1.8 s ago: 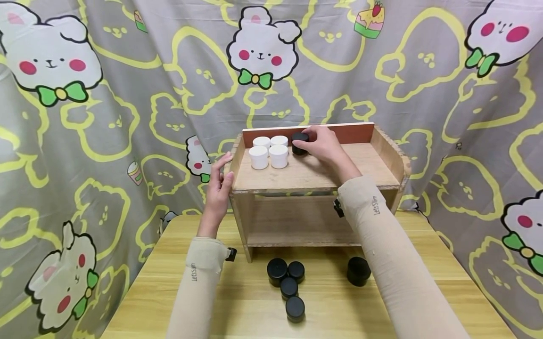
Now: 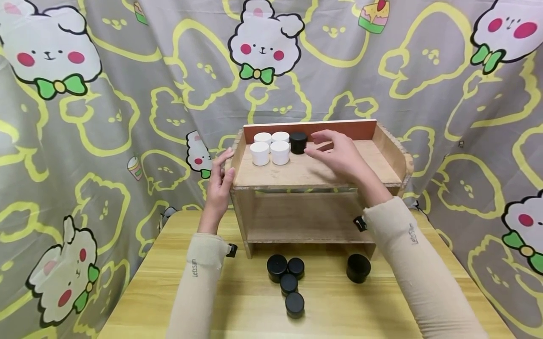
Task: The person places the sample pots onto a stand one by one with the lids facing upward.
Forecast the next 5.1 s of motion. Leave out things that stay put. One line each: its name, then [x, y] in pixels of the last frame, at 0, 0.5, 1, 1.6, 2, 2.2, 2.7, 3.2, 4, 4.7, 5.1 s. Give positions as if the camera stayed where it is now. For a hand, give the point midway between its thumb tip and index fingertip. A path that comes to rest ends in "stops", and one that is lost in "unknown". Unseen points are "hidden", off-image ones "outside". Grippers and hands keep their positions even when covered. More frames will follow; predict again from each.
small black sample pot: [296, 267] [296, 267] [296, 267] [296, 267] [296, 267] [296, 267] [297, 267] [300, 267] [301, 264] [301, 259] [304, 252]
right hand: [309, 144] [316, 181] [309, 239] [303, 265] [298, 267] [296, 267] [296, 270] [299, 270] [301, 266] [300, 261] [303, 254]

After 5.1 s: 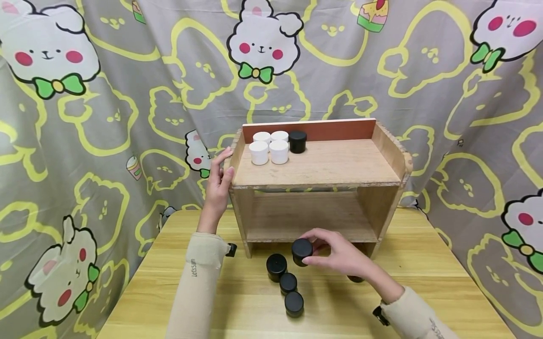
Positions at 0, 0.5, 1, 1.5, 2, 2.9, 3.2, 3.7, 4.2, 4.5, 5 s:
small black sample pot: [302, 251] [304, 244] [311, 227] [315, 201] [311, 169] [302, 149] stops
right hand: [302, 253] [303, 244] [311, 226] [315, 200] [312, 166] [303, 144] [301, 145] [300, 147] stops

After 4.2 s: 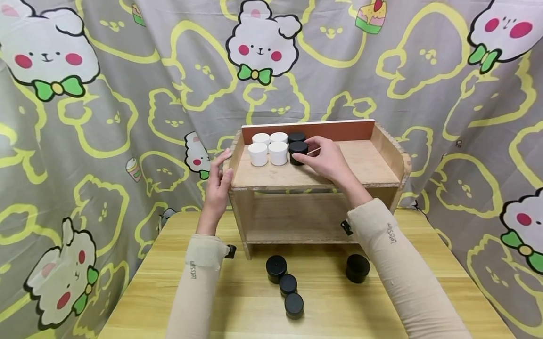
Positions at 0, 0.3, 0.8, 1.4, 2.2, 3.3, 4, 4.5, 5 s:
right hand: [299, 150] [300, 150] [301, 151] [303, 149] [305, 196] [299, 283] [295, 306] stops

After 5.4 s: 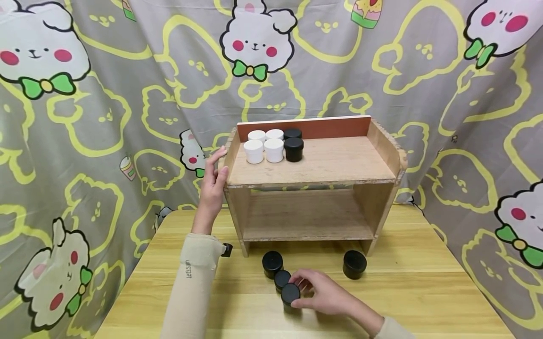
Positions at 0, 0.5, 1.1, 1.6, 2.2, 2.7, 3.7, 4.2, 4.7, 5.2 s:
small black sample pot: [291, 296] [292, 283] [296, 267] [299, 253] [302, 231] [309, 204] [321, 151] [319, 138] [316, 133] [315, 134]
right hand: [290, 298] [292, 285] [297, 267] [300, 254] [304, 232] [311, 204] [325, 146] [321, 130] [318, 125] [318, 126]

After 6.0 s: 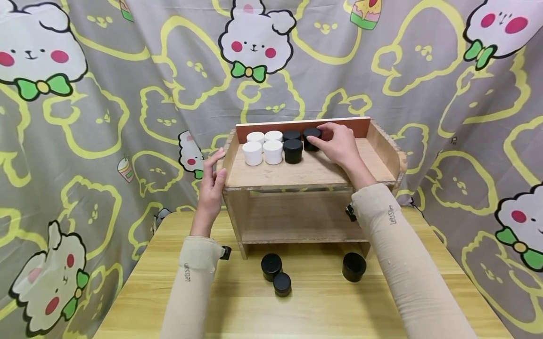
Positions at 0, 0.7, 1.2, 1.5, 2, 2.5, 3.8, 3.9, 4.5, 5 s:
right hand: [314, 132] [313, 134] [313, 133] [313, 134] [322, 132] [325, 146] [289, 254] [287, 259] [282, 280] [281, 289]

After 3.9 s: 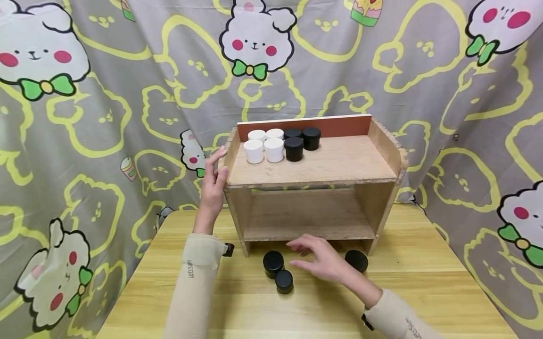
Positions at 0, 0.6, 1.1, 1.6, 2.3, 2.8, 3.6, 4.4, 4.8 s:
small black sample pot: [284, 282] [284, 282] [284, 282] [284, 282] [286, 273] [287, 267] [290, 254] [298, 229] [301, 221]
right hand: [289, 256] [284, 277] [283, 286] [282, 284] [284, 276] [284, 269] [287, 256] [296, 231] [300, 222]

